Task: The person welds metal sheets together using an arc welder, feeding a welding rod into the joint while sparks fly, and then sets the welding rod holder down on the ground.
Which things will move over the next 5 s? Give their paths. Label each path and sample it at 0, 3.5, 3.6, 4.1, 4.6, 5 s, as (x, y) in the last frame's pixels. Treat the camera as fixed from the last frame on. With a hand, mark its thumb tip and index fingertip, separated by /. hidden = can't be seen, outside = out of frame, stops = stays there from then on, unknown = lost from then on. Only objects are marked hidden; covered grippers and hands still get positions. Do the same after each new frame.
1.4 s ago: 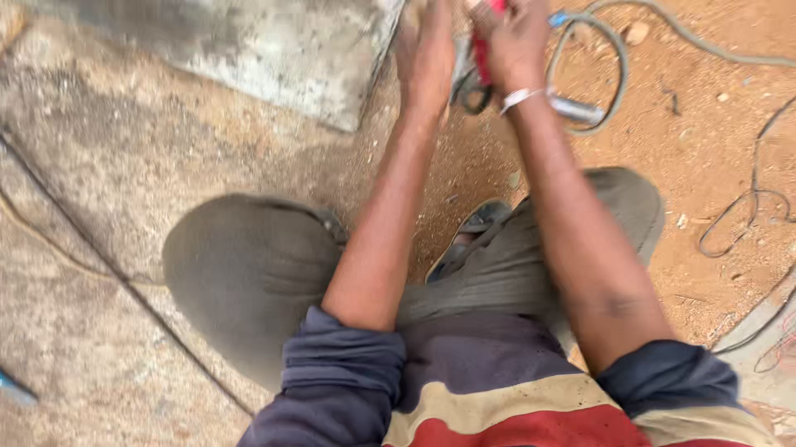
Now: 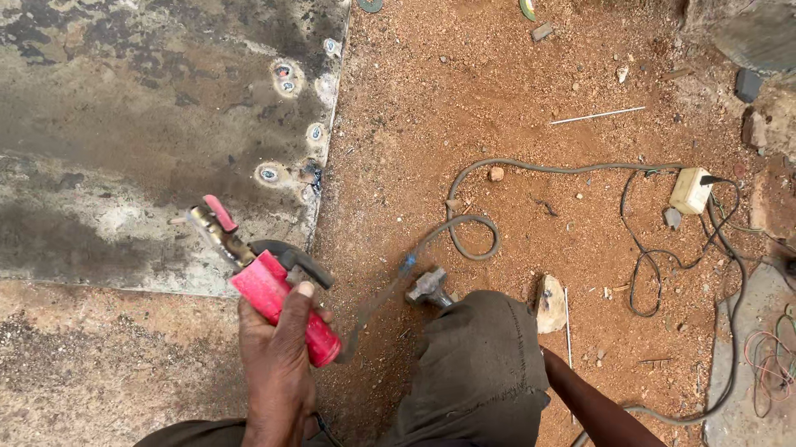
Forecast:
red welding electrode holder: (271, 288) hidden hidden (381, 212) (367, 225) (373, 217)
left hand: (300, 288)/(281, 275) (388, 241)/(396, 250) (386, 241)/(386, 243) (386, 238)/(369, 241) (380, 242)/(365, 233) (383, 236)/(351, 229)
right hand: (467, 328)/(461, 320) (402, 228)/(407, 235) (400, 229)/(407, 233) (411, 203)/(406, 199) (380, 233)/(399, 203) (376, 230)/(394, 211)

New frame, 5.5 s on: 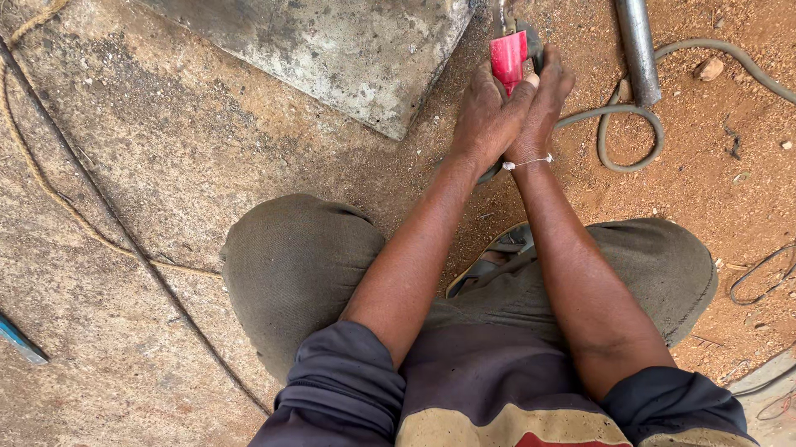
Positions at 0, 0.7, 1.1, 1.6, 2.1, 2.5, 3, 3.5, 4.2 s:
left hand: (533, 78)/(500, 67) (536, 86)/(479, 68) (539, 86)/(479, 60) (533, 88)/(475, 65) (536, 89)/(477, 64) (533, 87)/(474, 69) (532, 89)/(476, 65) (522, 91)/(473, 71) (517, 90)/(477, 77)
right hand: (518, 74)/(554, 46) (520, 74)/(551, 49) (521, 71)/(553, 47) (548, 65)/(545, 48) (537, 70)/(552, 46) (536, 74)/(545, 54) (537, 75)/(554, 50) (525, 79)/(548, 53) (501, 86)/(549, 51)

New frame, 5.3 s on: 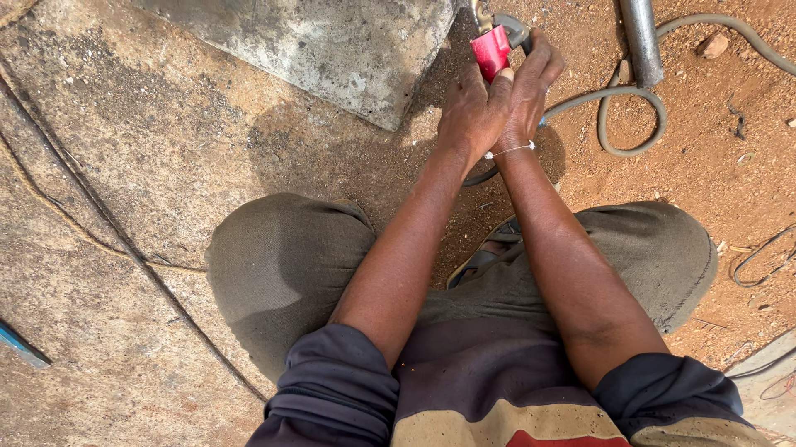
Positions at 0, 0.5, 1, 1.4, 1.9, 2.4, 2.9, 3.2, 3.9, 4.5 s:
left hand: (504, 74)/(471, 64) (522, 109)/(493, 99) (519, 80)/(496, 85) (518, 81)/(466, 59) (516, 84)/(468, 64) (520, 86)/(467, 59) (518, 84)/(466, 64) (518, 85)/(466, 66) (518, 87)/(466, 65) (521, 109)/(488, 99)

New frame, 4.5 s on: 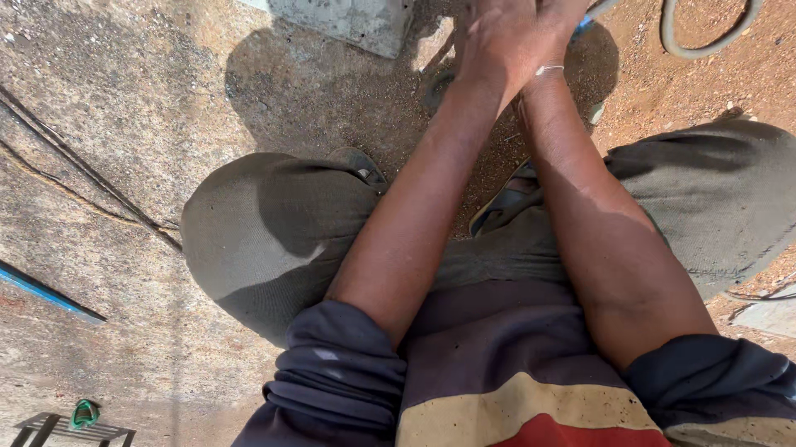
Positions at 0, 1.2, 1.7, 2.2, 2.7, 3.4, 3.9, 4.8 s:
left hand: (560, 3)/outside outside outside outside outside outside outside outside

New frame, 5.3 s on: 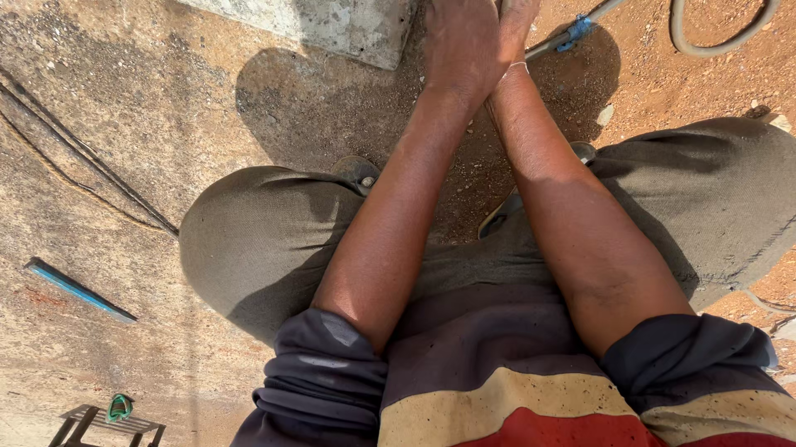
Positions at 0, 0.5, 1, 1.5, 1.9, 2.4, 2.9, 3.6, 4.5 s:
left hand: (517, 3)/outside outside outside outside outside outside outside outside outside

